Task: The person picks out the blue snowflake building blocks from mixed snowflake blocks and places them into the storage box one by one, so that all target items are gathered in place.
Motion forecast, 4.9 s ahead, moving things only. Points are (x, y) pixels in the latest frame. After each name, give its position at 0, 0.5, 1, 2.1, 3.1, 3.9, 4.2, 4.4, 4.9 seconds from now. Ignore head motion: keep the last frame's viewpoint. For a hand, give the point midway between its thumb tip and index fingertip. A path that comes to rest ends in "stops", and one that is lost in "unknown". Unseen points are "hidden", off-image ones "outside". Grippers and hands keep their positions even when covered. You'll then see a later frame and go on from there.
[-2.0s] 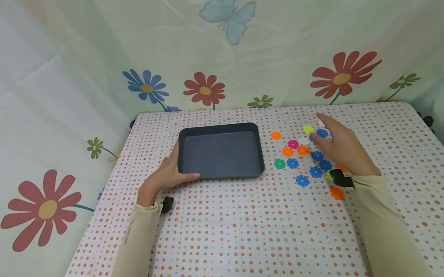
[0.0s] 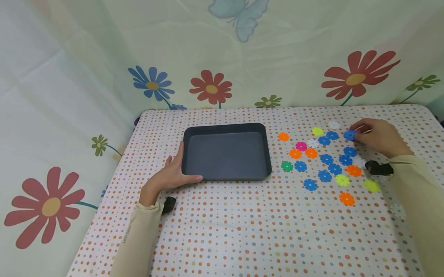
blue snowflake block: (350, 135) (340, 131) (319, 129) (276, 127) (242, 133) (218, 137) (212, 140) (207, 140) (198, 140)
right hand: (365, 133) (353, 128) (332, 126) (286, 123) (252, 130) (229, 136) (224, 137) (220, 137) (212, 138)

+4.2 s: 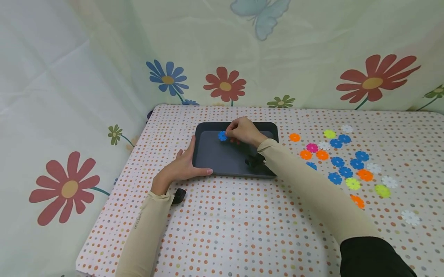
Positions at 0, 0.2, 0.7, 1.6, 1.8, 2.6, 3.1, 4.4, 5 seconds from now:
blue snowflake block: (223, 136) (218, 136) (209, 136) stops
right hand: (235, 135) (231, 134) (223, 135) (222, 137) (222, 136) (220, 135) (224, 131) (275, 121) (302, 129)

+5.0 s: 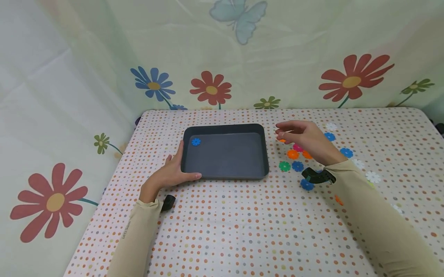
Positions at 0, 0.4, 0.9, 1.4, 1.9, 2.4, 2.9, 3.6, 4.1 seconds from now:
blue snowflake block: (298, 166) (298, 166) (298, 166) (298, 166) (299, 166) (294, 161) (284, 151) (265, 141) (251, 138)
right hand: (286, 129) (298, 140) (306, 157) (307, 167) (308, 166) (306, 158) (295, 147) (277, 137) (263, 133)

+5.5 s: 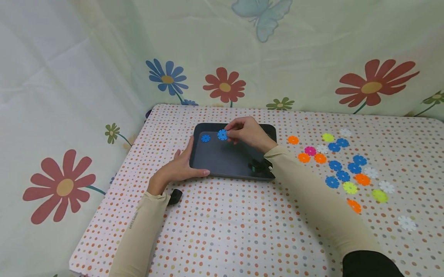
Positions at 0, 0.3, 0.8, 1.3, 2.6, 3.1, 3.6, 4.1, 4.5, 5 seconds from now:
blue snowflake block: (223, 135) (216, 137) (207, 145) (204, 148) stops
right hand: (235, 133) (228, 135) (220, 143) (218, 146) (219, 145) (224, 138) (234, 134) (254, 129) (272, 130) (289, 139)

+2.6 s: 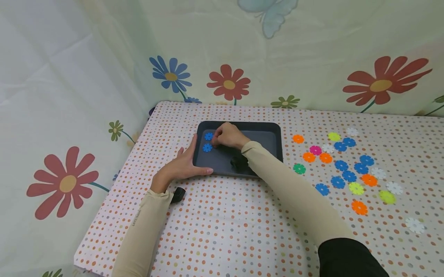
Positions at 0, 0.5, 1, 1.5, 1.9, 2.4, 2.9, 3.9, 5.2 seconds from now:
right hand: (223, 143) (227, 136) (237, 132) (258, 128) (277, 129) (295, 138) (312, 152) (329, 170) (335, 191)

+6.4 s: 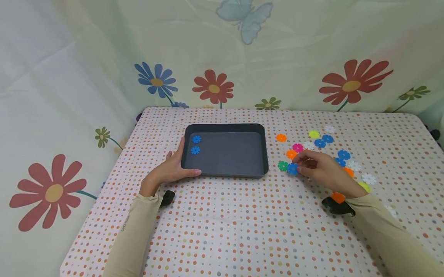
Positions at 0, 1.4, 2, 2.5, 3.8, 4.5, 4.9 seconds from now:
blue snowflake block: (293, 169) (258, 150) (241, 143) (224, 142) (198, 154) (193, 160) (192, 160)
right hand: (304, 165) (270, 146) (253, 139) (236, 139) (211, 152) (207, 157) (206, 157)

